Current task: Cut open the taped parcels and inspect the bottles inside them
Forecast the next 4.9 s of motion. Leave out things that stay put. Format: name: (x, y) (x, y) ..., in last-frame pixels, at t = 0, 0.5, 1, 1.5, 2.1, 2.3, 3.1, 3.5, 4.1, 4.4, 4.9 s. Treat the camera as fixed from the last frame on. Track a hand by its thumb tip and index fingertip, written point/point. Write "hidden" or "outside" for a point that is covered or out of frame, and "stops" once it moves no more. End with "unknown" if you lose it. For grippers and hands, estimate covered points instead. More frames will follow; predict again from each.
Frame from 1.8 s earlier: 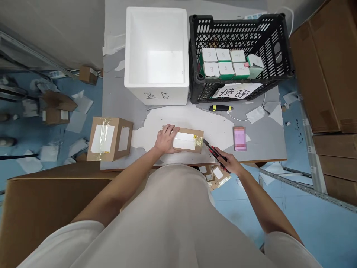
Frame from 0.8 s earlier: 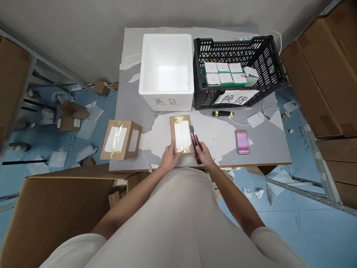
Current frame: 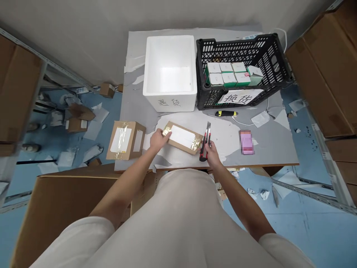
long brown cardboard parcel: (182, 138) (183, 141) (184, 140) (183, 140) (180, 141) (187, 145) (191, 148) (191, 142) stops
red and black utility knife: (205, 142) (212, 149) (211, 148) (215, 155) (204, 142) (210, 141) (216, 140) (215, 128) (187, 140) (185, 140) (216, 141)
left hand: (171, 134)/(164, 134) (182, 154)/(177, 131) (182, 153)/(177, 130) (182, 153)/(177, 130) (169, 154)/(164, 146) (171, 147)/(170, 143) (172, 150)/(172, 150) (182, 151)/(178, 143) (180, 152)/(186, 148) stops
right hand: (205, 142)/(205, 141) (213, 149)/(213, 142) (211, 148)/(210, 140) (217, 157)/(213, 149) (204, 143)/(203, 143) (210, 142)/(209, 142) (217, 142)/(214, 141) (213, 133)/(213, 130) (192, 144)/(189, 140) (193, 143)/(187, 140) (221, 145)/(216, 142)

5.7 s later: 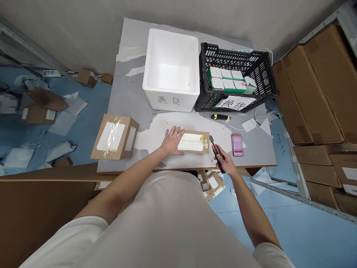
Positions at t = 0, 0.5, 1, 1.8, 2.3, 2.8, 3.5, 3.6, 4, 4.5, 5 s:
long brown cardboard parcel: (191, 142) (191, 142) (192, 140) (177, 136) (176, 138) (178, 139) stops
red and black utility knife: (217, 154) (219, 153) (214, 153) (201, 152) (201, 142) (201, 147) (200, 140) (199, 141) (201, 139) (204, 142) (208, 156)
left hand: (184, 154)/(185, 131) (182, 151)/(184, 130) (184, 150)/(183, 129) (174, 140)/(167, 126) (160, 139)/(158, 138) (175, 150)/(172, 127) stops

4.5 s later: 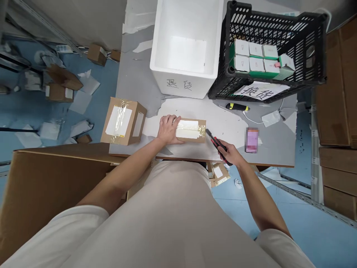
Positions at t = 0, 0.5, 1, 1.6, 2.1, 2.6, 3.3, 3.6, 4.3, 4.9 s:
red and black utility knife: (218, 146) (219, 157) (215, 143) (219, 144) (216, 150) stops
left hand: (183, 142)/(181, 118) (184, 143)/(181, 118) (175, 133)/(164, 117) (169, 134)/(161, 122) (168, 135)/(162, 124) (171, 134)/(162, 121) (168, 129)/(172, 124) (167, 123)/(172, 122) (178, 137)/(176, 123) (174, 146)/(175, 115)
right hand: (217, 147)/(214, 139) (218, 158)/(215, 149) (211, 141)/(212, 139) (220, 145)/(220, 141) (200, 144)/(206, 128) (185, 130)/(184, 117) (191, 136)/(186, 131) (195, 141)/(191, 137) (197, 136)/(194, 136) (203, 140)/(200, 117)

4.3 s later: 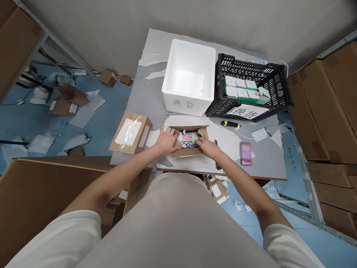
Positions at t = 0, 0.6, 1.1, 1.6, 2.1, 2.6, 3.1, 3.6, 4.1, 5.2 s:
long brown cardboard parcel: (187, 141) (189, 140) (188, 136) (189, 134) (185, 136) (186, 136) (186, 136) (188, 120) (185, 125) (185, 125)
green and white product box: (188, 138) (188, 138) (188, 138) (188, 138) (185, 137) (188, 135) (185, 134) (212, 135) (201, 153) (189, 151)
left hand: (181, 146)/(180, 135) (178, 155)/(180, 128) (170, 153)/(172, 125) (179, 154)/(173, 124) (178, 153)/(174, 125) (178, 153)/(174, 125) (179, 153)/(175, 125) (182, 135)/(175, 111) (193, 143)/(194, 143) (190, 155)/(186, 142)
right hand: (198, 146)/(196, 146) (203, 150)/(201, 130) (205, 154)/(203, 128) (204, 154)/(202, 128) (198, 137)/(195, 136) (200, 140)/(198, 131) (187, 141)/(185, 134) (222, 148)/(231, 138) (206, 176)/(225, 167) (195, 145)/(196, 137)

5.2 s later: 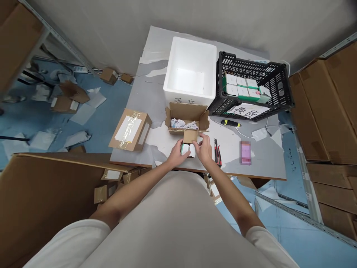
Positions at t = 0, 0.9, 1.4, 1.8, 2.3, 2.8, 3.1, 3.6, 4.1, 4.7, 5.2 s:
pink bottle with silver cap: hidden (193, 153) (192, 154) (203, 141) (200, 126) (205, 129) (205, 129) (216, 132) (226, 141) (221, 148) (206, 142)
left hand: (190, 153)/(186, 140) (190, 163)/(196, 144) (188, 162)/(193, 143) (188, 170)/(190, 142) (194, 154)/(189, 135) (186, 146)/(197, 141) (200, 153)/(193, 138) (201, 150)/(203, 141) (205, 154)/(219, 157) (200, 152)/(214, 164) (193, 163)/(186, 140)
right hand: (195, 142)/(196, 135) (200, 156)/(198, 156) (196, 157)/(192, 154) (213, 139)/(212, 129) (221, 96)/(212, 95) (223, 107)/(217, 96) (211, 109)/(214, 101) (231, 108)/(226, 103) (256, 117)/(241, 114) (255, 137)/(240, 120) (225, 143)/(228, 133)

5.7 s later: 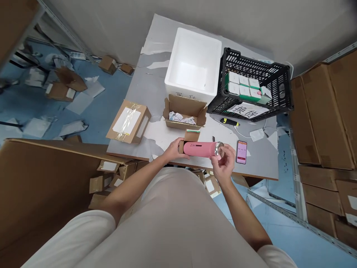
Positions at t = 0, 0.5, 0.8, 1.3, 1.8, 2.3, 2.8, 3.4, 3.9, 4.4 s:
long brown cardboard parcel: (185, 113) (185, 113) (185, 113) (185, 113) (185, 113) (185, 113) (185, 113) (184, 117) (182, 124) (183, 123)
green and white product box: (187, 146) (190, 146) (190, 146) (189, 146) (188, 144) (189, 145) (189, 147) (230, 135) (258, 113) (275, 100)
pink bottle with silver cap: (202, 150) (191, 148) (189, 148) (192, 147) hidden hidden hidden hidden hidden hidden
left hand: (190, 159)/(186, 141) (190, 158)/(187, 142) (190, 160)/(187, 142) (190, 157)/(187, 145) (190, 154)/(185, 142) (189, 156)/(184, 140) (181, 145)/(181, 129) (169, 128)/(175, 127) (169, 135)/(175, 132) (172, 135)/(176, 131)
right hand: (213, 156)/(220, 147) (189, 152)/(193, 146) (186, 150)/(192, 148) (196, 150)/(196, 143) (191, 155)/(187, 145) (189, 158)/(184, 146) (191, 157)/(189, 147) (240, 141)/(246, 130) unknown

